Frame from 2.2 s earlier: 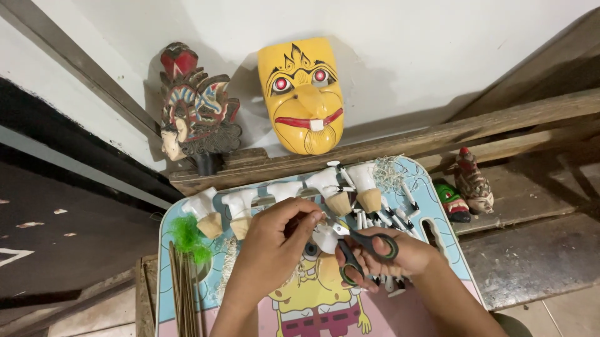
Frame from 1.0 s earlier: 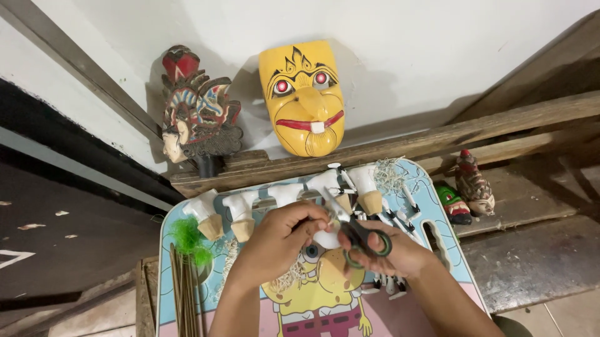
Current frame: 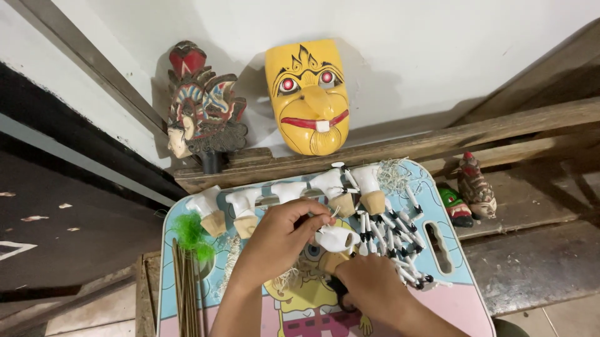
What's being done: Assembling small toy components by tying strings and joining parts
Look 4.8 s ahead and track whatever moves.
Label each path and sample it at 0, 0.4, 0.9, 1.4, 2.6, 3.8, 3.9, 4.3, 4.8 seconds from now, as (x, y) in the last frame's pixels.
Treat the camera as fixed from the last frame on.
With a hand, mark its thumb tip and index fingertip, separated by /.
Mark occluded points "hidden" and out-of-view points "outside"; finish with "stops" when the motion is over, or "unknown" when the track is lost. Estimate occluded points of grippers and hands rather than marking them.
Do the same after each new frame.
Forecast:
white puppet torso with string: (336, 239) (332, 239) (332, 238) (335, 232) (337, 218) (331, 212) stops
left hand: (327, 217)/(331, 226) (326, 214)/(334, 222) (305, 219)/(308, 232) (336, 218)/(338, 223) (336, 208)/(337, 203) (328, 193)/(336, 190) (327, 193)/(335, 190) (325, 193)/(332, 190) (327, 197)/(332, 197)
right hand: (348, 304)/(351, 285) (345, 230)/(343, 215) (337, 222)/(330, 221) (340, 213)/(336, 213) (354, 188)/(351, 187) (338, 196)/(336, 192) stops

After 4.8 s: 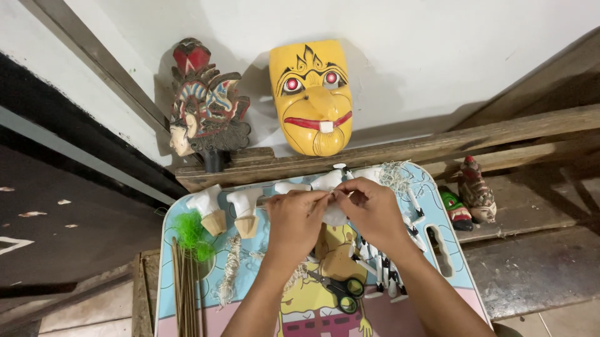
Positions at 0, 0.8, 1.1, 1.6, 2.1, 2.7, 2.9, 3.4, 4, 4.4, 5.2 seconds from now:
left hand: (329, 199)/(334, 199) (330, 192)/(331, 189) (325, 191)/(330, 188) (326, 191)/(330, 189) (326, 192)/(331, 192) (330, 194)/(334, 187) (326, 196)/(332, 189) (327, 194)/(332, 190) (329, 194)/(331, 190) (331, 197)/(333, 192) (334, 197)/(338, 192)
right hand: (340, 195)/(336, 190) (338, 190)/(333, 191) (338, 193)/(336, 183) (333, 195)/(332, 192) (336, 194)/(336, 190) (339, 192)/(332, 191) (340, 192)/(333, 190) (339, 194)/(332, 191) (342, 190)/(334, 191) (342, 186)/(334, 191) (347, 185)/(342, 188)

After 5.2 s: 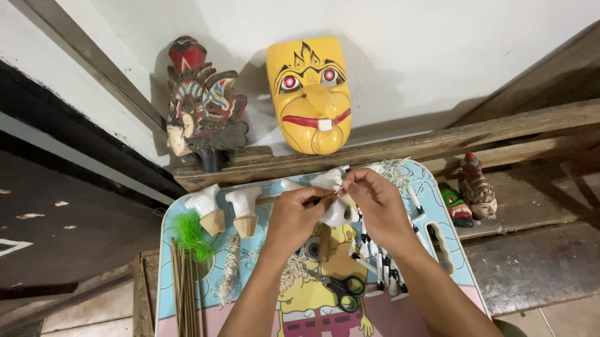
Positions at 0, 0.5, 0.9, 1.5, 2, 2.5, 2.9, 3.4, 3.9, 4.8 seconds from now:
black and green scissors: (337, 286) (337, 286) (337, 286) (337, 286) (337, 286) (337, 286) (337, 286) (340, 291) (338, 294) (362, 245)
white puppet torso with string: (336, 213) (339, 215) (339, 216) (341, 220) (342, 224) (342, 228) (338, 225) (337, 218) (337, 216) (332, 209)
left hand: (332, 195)/(337, 191) (337, 204)/(341, 193) (335, 206)/(339, 197) (335, 208)/(338, 201) (334, 211)/(340, 201) (337, 209)/(340, 204) (333, 205)/(333, 204) (326, 196)/(328, 194) (322, 193)/(326, 196) (314, 188)/(319, 193)
right hand: (346, 183)/(341, 186) (348, 183)/(342, 187) (343, 189)/(339, 191) (344, 191)/(340, 193) (345, 190)/(339, 194) (344, 193)/(339, 195) (350, 193)/(340, 189) (359, 278)/(347, 267) (341, 305)/(343, 278) (367, 265)/(347, 253)

